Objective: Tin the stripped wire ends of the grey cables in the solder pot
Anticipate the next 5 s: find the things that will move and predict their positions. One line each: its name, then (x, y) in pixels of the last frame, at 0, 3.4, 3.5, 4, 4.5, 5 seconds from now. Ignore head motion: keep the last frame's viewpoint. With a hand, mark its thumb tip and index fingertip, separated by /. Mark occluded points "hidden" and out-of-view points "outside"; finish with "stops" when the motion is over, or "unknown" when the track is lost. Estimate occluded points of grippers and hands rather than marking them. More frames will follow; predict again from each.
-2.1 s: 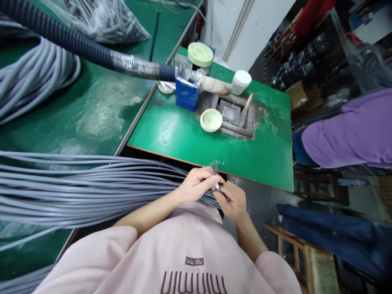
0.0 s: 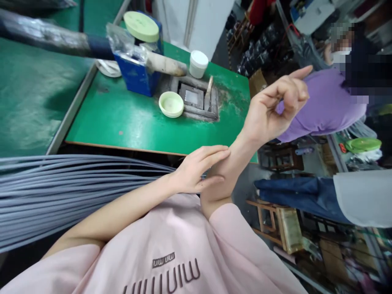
long bundle of grey cables: (73, 189) (34, 199) (61, 192) stops
wooden-handled metal scraper: (208, 93) (208, 93) (208, 93) (208, 96) (213, 87) (200, 73)
left hand: (223, 181)/(233, 153) (200, 185)/(201, 177) (183, 163)/(183, 161) (170, 150)/(172, 151) stops

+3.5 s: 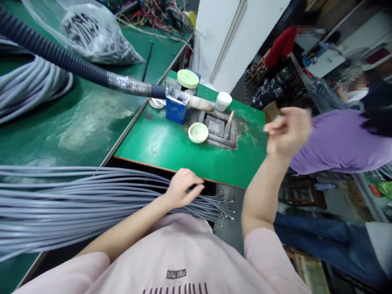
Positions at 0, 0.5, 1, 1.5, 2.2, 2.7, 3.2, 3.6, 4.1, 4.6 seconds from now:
wooden-handled metal scraper: (228, 125) (228, 127) (235, 121) (228, 114) (220, 116) (220, 119) (222, 125) (226, 119) (224, 120) (223, 126)
left hand: (203, 188)/(204, 186) (191, 172)/(193, 173) stops

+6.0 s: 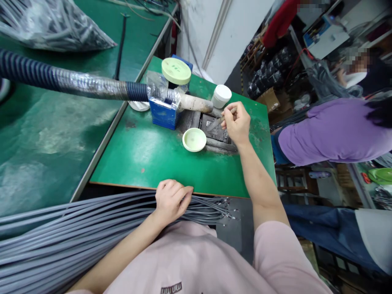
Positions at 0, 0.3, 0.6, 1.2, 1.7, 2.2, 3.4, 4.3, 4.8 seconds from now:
wooden-handled metal scraper: (219, 122) (220, 122) (222, 123) (221, 124) (225, 123) (215, 120) (218, 122) (221, 125) (226, 126)
right hand: (226, 107)/(223, 109) (226, 108)/(223, 110) (225, 109)/(224, 113) (222, 112)/(221, 115) (223, 107)/(222, 110) (217, 105)/(214, 107) (212, 107)/(214, 108) (218, 107)/(218, 110) (224, 109)/(223, 111)

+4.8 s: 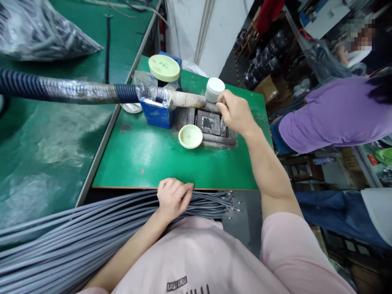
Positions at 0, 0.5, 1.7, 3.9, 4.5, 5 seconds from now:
long bundle of grey cables: (83, 236) (83, 236) (24, 275) (72, 231) (185, 209) (206, 219)
wooden-handled metal scraper: (221, 119) (234, 120) (225, 114) stops
left hand: (190, 187)/(192, 187) (190, 186)/(192, 187) (190, 187)/(192, 188) (217, 212)/(213, 197) (218, 205)/(206, 211) (227, 234)/(225, 223)
right hand: (216, 102)/(217, 104) (243, 102)/(240, 102) (208, 209)/(203, 202) (194, 196)/(191, 198) (220, 218)/(218, 214) (257, 228)/(239, 208)

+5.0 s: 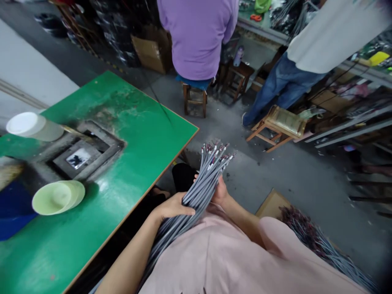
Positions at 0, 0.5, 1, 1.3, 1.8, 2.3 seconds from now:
long bundle of grey cables: (181, 219) (195, 206) (192, 205) stops
left hand: (197, 213)/(200, 200) (196, 223)/(203, 203) (192, 217)/(196, 206) (191, 217)/(195, 206) stops
right hand: (220, 174)/(199, 177) (231, 180)/(210, 165) (215, 188)/(203, 169) (212, 188)/(200, 169) (211, 187)/(198, 169) (208, 185)/(198, 169)

